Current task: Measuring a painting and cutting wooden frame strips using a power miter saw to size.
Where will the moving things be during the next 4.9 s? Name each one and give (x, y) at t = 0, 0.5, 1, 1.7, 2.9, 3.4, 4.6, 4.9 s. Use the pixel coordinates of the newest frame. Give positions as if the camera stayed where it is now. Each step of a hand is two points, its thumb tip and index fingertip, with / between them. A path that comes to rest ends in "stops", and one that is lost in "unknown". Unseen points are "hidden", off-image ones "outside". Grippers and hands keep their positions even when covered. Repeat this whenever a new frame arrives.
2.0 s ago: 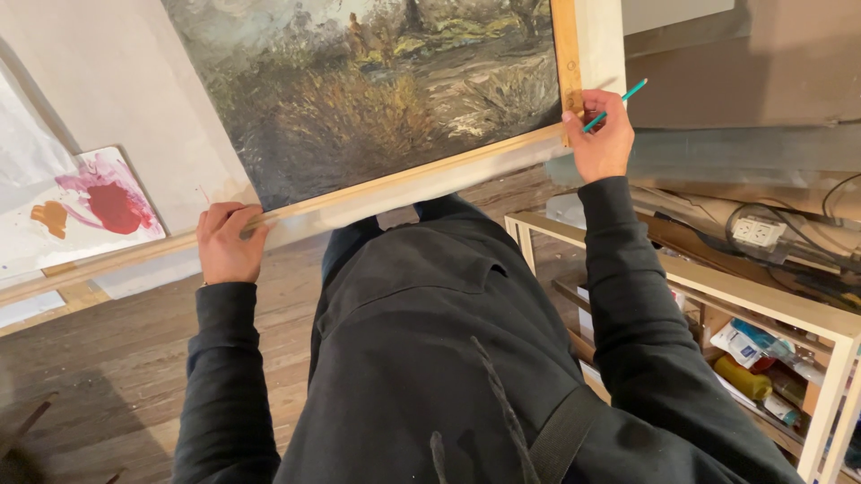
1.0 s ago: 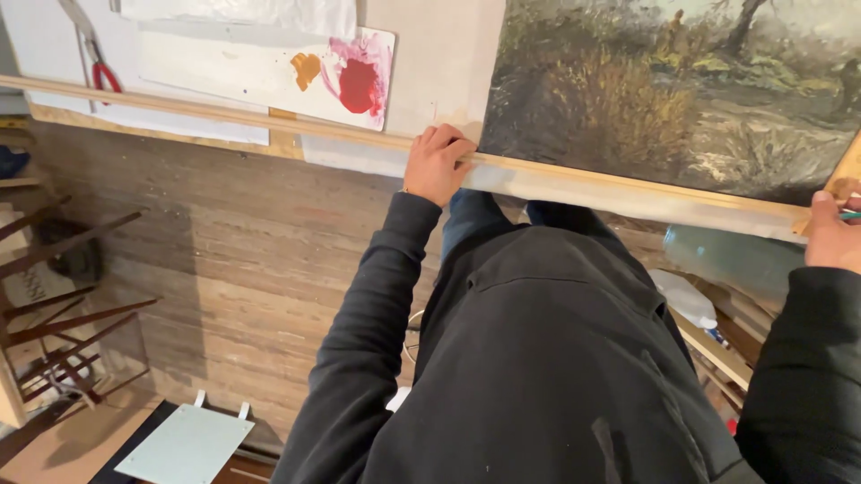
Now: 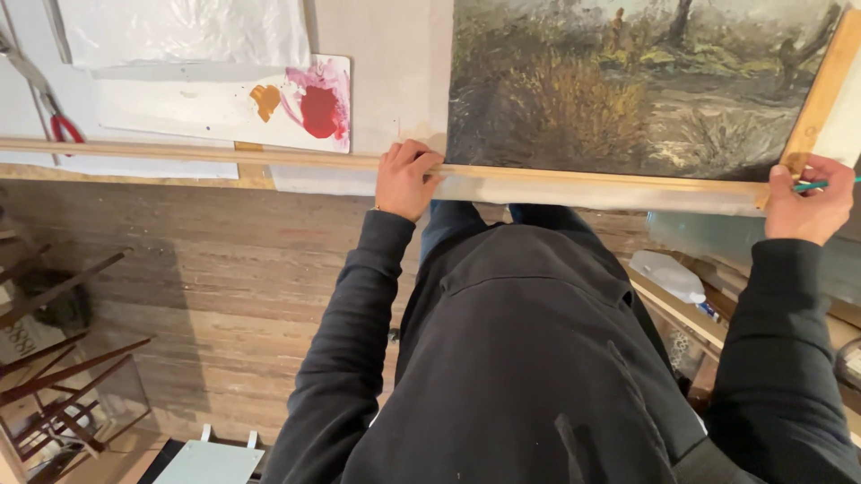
teal pencil: (814, 186) (811, 186) (811, 184) hidden (478, 162) (786, 159) (470, 171) (471, 174)
long wooden frame strip: (363, 161) (362, 162) (362, 161) (331, 156) (319, 153) stops
left hand: (437, 177)/(440, 161) (438, 178)/(440, 161) (438, 178)/(440, 162) (404, 173)/(414, 155) (400, 165)/(407, 152) stops
right hand: (780, 183)/(804, 173) (780, 183)/(804, 171) (782, 183)/(803, 173) (722, 130)/(683, 109) (438, 154)/(439, 154) (762, 141)/(779, 123) (438, 159)/(437, 156) (438, 155)/(439, 157)

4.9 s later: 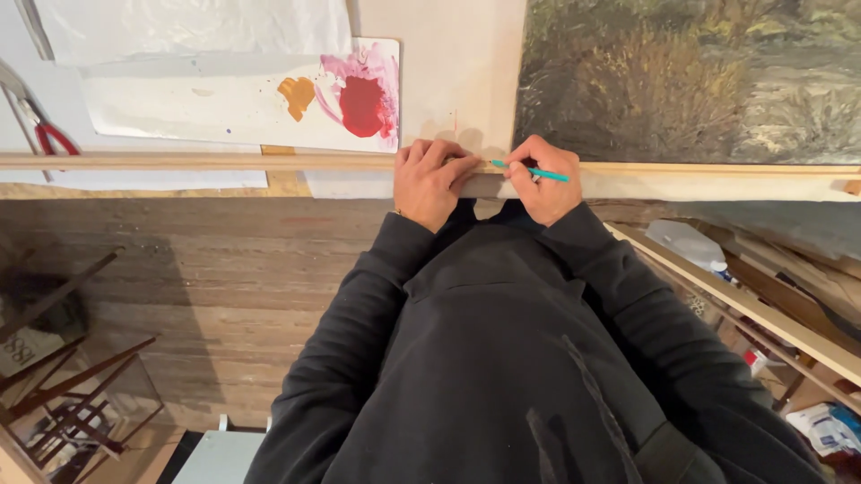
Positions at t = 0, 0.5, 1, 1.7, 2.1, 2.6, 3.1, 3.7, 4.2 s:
teal pencil: (531, 171) (530, 172) (534, 158) (438, 49) (438, 49) hidden hidden hidden hidden
long wooden frame strip: (377, 161) (378, 163) (377, 163) (380, 176) (378, 325) outside outside outside outside
left hand: (471, 174)/(478, 158) (470, 174)/(477, 159) (470, 173)/(477, 159) (462, 186)/(470, 171) (369, 338)/(358, 338) outside outside outside outside
right hand: (515, 160)/(514, 162) (515, 162)/(514, 166) (513, 154)/(512, 152) (577, 200)/(587, 168) (638, 249)/(634, 245) (233, 406)/(212, 403) (55, 425)/(34, 422) outside outside

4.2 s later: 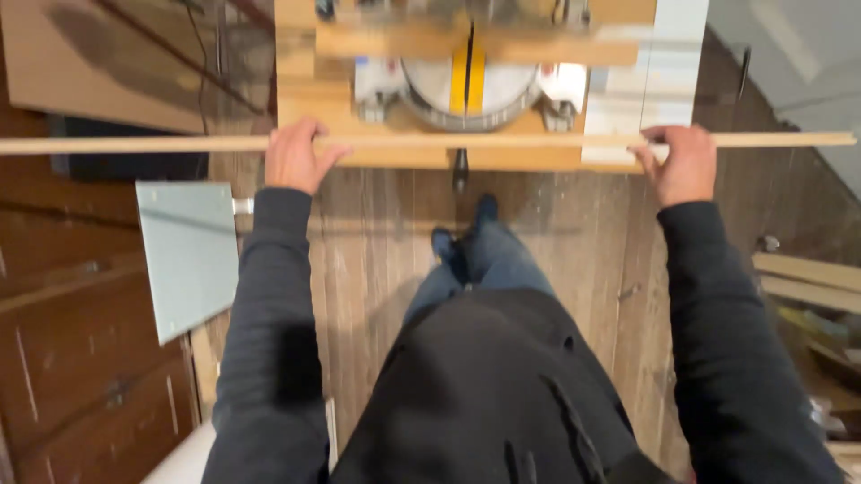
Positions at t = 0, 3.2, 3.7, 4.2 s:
yellow DeWalt miter saw: (467, 67) (529, 102) (529, 91) (529, 90)
right hand: (630, 146)/(649, 138) (545, 100)/(581, 59) (526, 86)/(571, 51) (520, 85)/(566, 51)

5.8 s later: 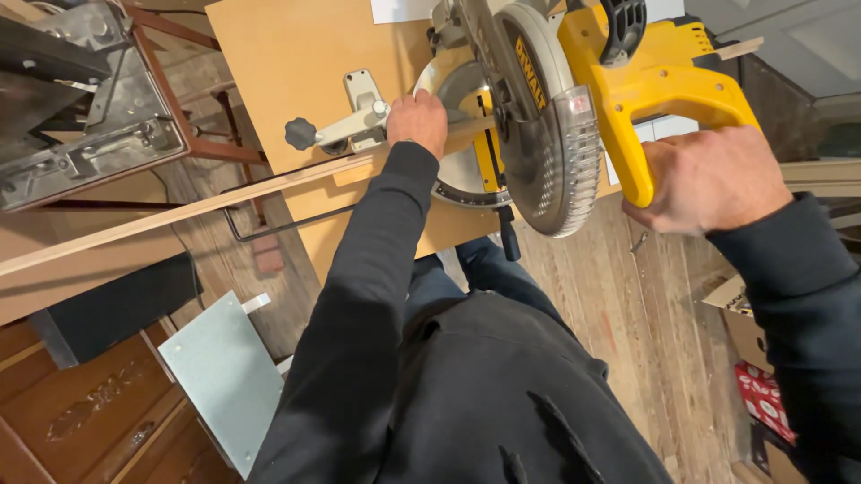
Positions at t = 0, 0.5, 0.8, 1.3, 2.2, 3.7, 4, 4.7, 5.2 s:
long wooden frame strip: (282, 181) (280, 182) (276, 183) (276, 182) (272, 184) (251, 194) (259, 189) (230, 199) (205, 204)
short wooden frame strip: hidden hidden hidden hidden hidden (613, 92) (661, 72) (603, 180) (533, 158)
yellow DeWalt miter saw: (558, 108) (558, 105) (549, 109) (546, 113) (539, 124) hidden (532, 66) stops
right hand: (640, 207)/(658, 175) (647, 203)/(671, 169) (619, 214)/(655, 185) (607, 213)/(634, 192) (582, 227)/(595, 192) unknown

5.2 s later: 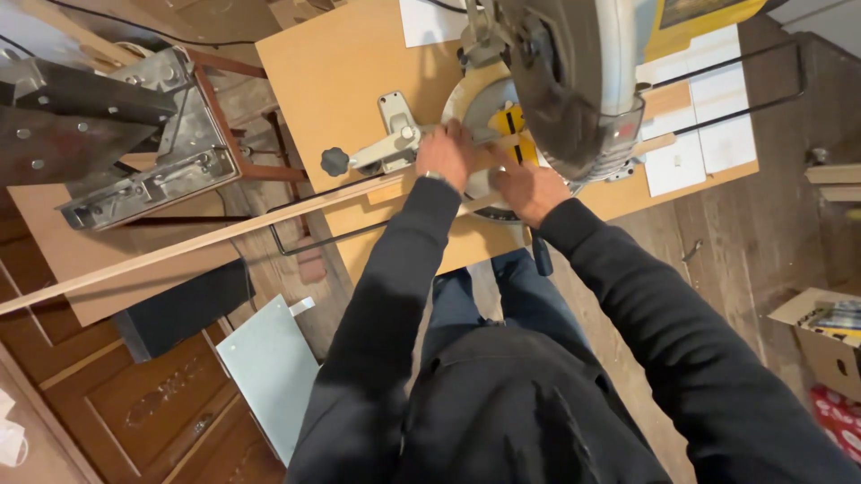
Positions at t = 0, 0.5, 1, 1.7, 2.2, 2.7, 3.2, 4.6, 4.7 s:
long wooden frame strip: (256, 223) (256, 242) (415, 328) outside outside outside outside outside outside
short wooden frame strip: (565, 172) (531, 186) (740, 378) outside outside outside outside outside outside
left hand: (460, 144)/(459, 138) (321, 217)/(321, 207) (411, 341)/(405, 324) outside outside outside outside outside outside
right hand: (505, 188)/(501, 181) (502, 187)/(502, 181) (713, 373)/(713, 372) outside outside outside outside outside outside

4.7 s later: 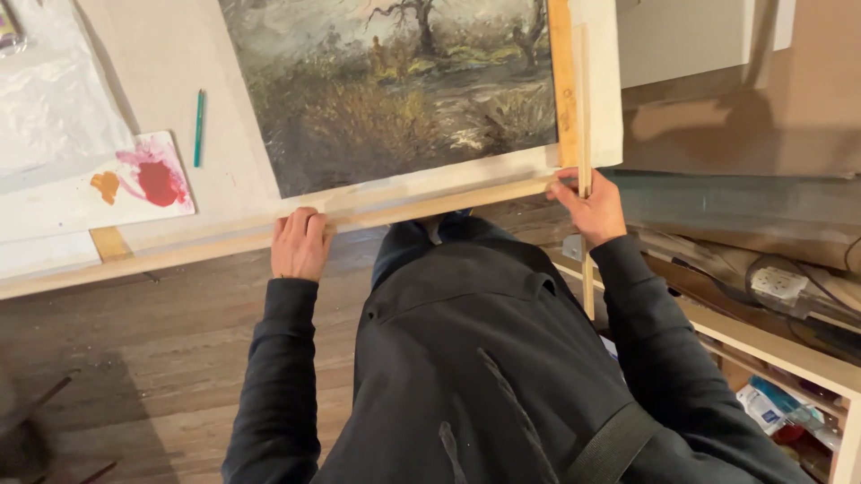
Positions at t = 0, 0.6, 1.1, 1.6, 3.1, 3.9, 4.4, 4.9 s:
long wooden frame strip: (262, 238) (253, 236) (236, 239) (238, 236) (236, 239) (247, 234) (248, 226) (248, 221)
short wooden frame strip: (585, 175) (572, 173) (596, 168) (574, 133) (552, 141) (593, 160) (593, 155) (588, 150)
left hand: (330, 231)/(324, 221) (326, 231)/(322, 222) (301, 235)/(290, 221) (292, 226)/(288, 220) (305, 232)/(290, 223) (283, 227)/(283, 221) (290, 222)/(289, 213) (292, 217)/(288, 210)
right hand: (556, 186)/(559, 178) (545, 179)/(547, 177) (559, 181)/(564, 167) (551, 180)/(564, 169) (540, 183)/(561, 173) (560, 170)/(581, 159) (560, 166)/(581, 155) (557, 159)/(579, 153)

